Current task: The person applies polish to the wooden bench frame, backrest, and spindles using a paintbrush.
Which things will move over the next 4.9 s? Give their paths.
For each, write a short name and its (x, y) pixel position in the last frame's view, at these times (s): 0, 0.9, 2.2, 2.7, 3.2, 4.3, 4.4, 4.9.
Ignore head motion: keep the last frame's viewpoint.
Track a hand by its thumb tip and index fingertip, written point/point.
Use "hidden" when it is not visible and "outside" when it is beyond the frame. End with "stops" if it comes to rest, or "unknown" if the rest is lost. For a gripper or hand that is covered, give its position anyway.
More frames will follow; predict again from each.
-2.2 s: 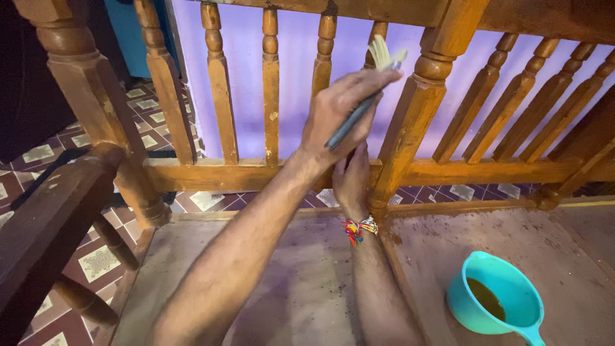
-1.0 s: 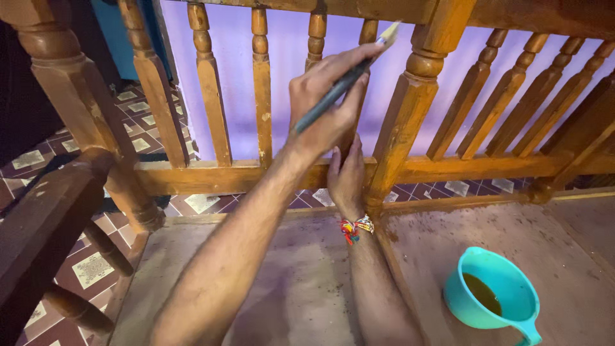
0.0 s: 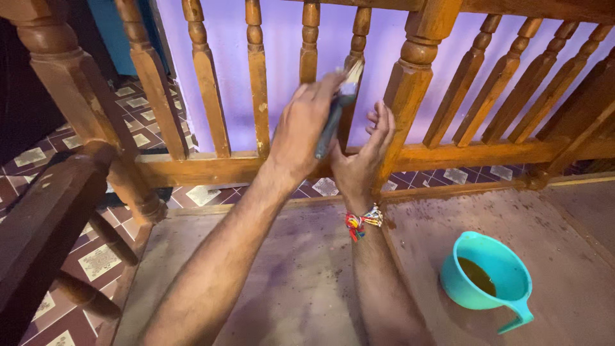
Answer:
dark-handled paintbrush: (338, 108) (519, 243) outside outside hidden outside outside outside
left hand: (334, 112)/(347, 80) (288, 158)/(269, 125) (273, 134)/(257, 131) (273, 124)/(258, 118) (274, 124)/(257, 118) (328, 84)/(325, 47) (323, 67)/(298, 32) (324, 63)/(298, 37)
right hand: (332, 131)/(376, 103) (493, 251)/(503, 244) outside outside unknown

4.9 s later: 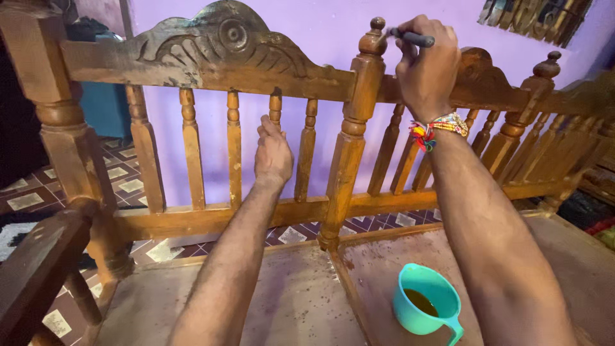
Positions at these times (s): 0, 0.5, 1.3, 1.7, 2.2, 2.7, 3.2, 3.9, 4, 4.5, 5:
dark-handled paintbrush: (406, 37) (399, 53) (360, 34) (332, 43) (311, 45) (316, 55) (401, 66) (360, 109) (362, 89) (365, 121) (377, 112)
right hand: (398, 41)/(399, 36) (400, 57)/(394, 50) (358, 48)/(364, 30) (341, 45)/(341, 40) (335, 53)/(330, 46) (334, 56)/(332, 52) (392, 65)/(397, 58) (350, 102)/(351, 91) (356, 79)/(356, 66) (358, 116)/(357, 100) (369, 113)/(367, 104)

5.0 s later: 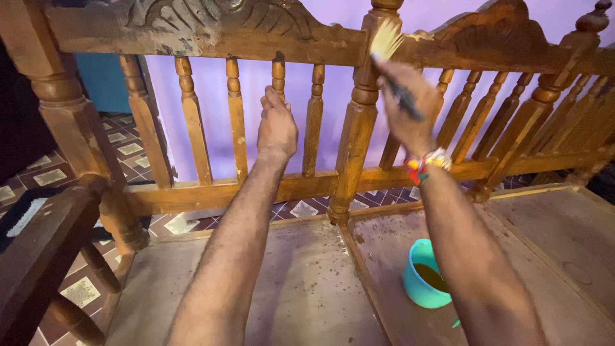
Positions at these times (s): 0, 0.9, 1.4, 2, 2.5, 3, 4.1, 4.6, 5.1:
dark-handled paintbrush: (394, 77) (415, 118) (359, 101) (326, 102) (334, 98) (409, 18) hidden (387, 33) (366, 102)
right hand: (384, 79)/(383, 68) (405, 116)/(406, 101) (362, 98)/(361, 87) (330, 98)/(333, 94) (340, 101)/(335, 94) (391, 15)/(392, 10) unknown

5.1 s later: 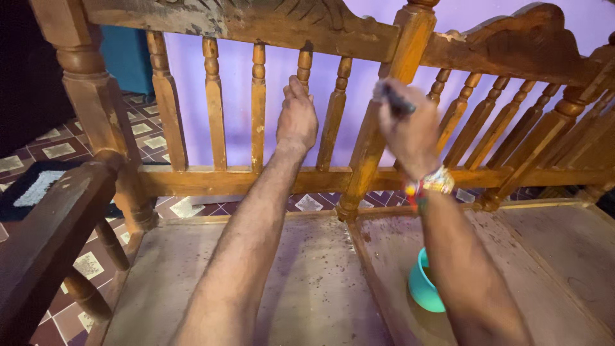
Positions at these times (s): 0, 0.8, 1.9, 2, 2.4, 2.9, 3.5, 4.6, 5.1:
dark-handled paintbrush: (394, 97) (406, 106) (386, 124) (412, 118) (380, 127) (393, 127) (364, 100) (342, 102) (352, 105)
right hand: (384, 96)/(385, 84) (405, 114)/(403, 96) (389, 125)/(378, 120) (413, 127)/(402, 120) (379, 127)/(368, 123) (391, 123)/(379, 121) (373, 111)/(373, 107) (347, 105)/(347, 110) (361, 110)/(361, 105)

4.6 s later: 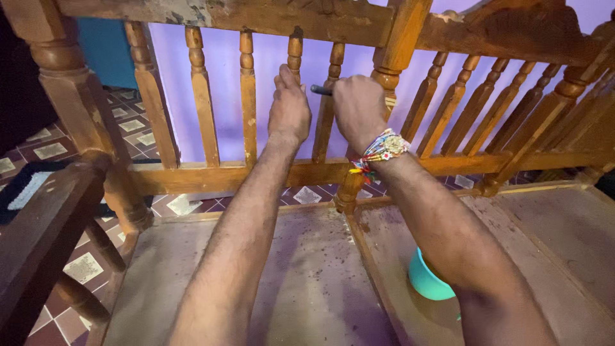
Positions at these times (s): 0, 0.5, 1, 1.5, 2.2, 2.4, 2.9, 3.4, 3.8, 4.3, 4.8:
dark-handled paintbrush: (336, 93) (347, 97) (451, 103) (436, 108) (383, 110) (428, 96) (375, 123) (375, 146) (371, 154) (330, 112) (328, 142)
left hand: (304, 88)/(282, 66) (304, 88)/(282, 65) (303, 86)/(282, 65) (303, 87)/(282, 66) (304, 88)/(283, 67) (303, 87)/(282, 66) (302, 87)/(282, 64) (301, 87)/(281, 63) (334, 137)/(351, 105) (346, 110)/(342, 92) (344, 144)/(345, 131)
right hand: (342, 96)/(342, 101) (356, 101)/(356, 96) (437, 102)/(437, 98) (422, 113)/(430, 109) (376, 111)/(375, 108) (417, 96)/(423, 92) (377, 129)/(368, 122) (366, 148)/(370, 139) (363, 154)/(368, 143) (341, 167)/(356, 149) (326, 182)/(329, 173)

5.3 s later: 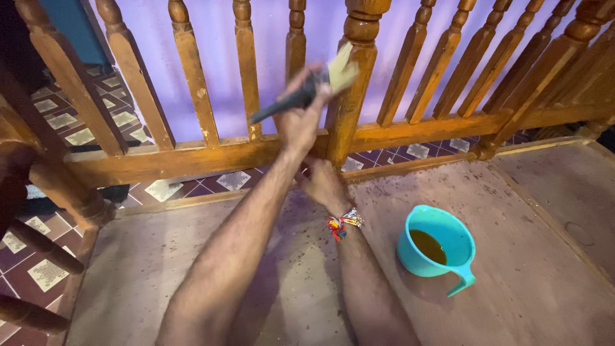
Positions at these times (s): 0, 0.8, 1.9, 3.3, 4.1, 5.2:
dark-handled paintbrush: (306, 93) (313, 114) (301, 134) (340, 105) (360, 94) (328, 187)
left hand: (324, 90)/(314, 65) (326, 108)/(318, 91) (322, 130)/(318, 116) (346, 102)/(358, 83) (362, 86)/(380, 69) (323, 185)/(341, 175)
right hand: (298, 171)/(298, 161) (291, 188)/(287, 177) (300, 183)/(303, 176) (356, 159)/(358, 136) (363, 155)/(367, 136) (380, 150)/(396, 141)

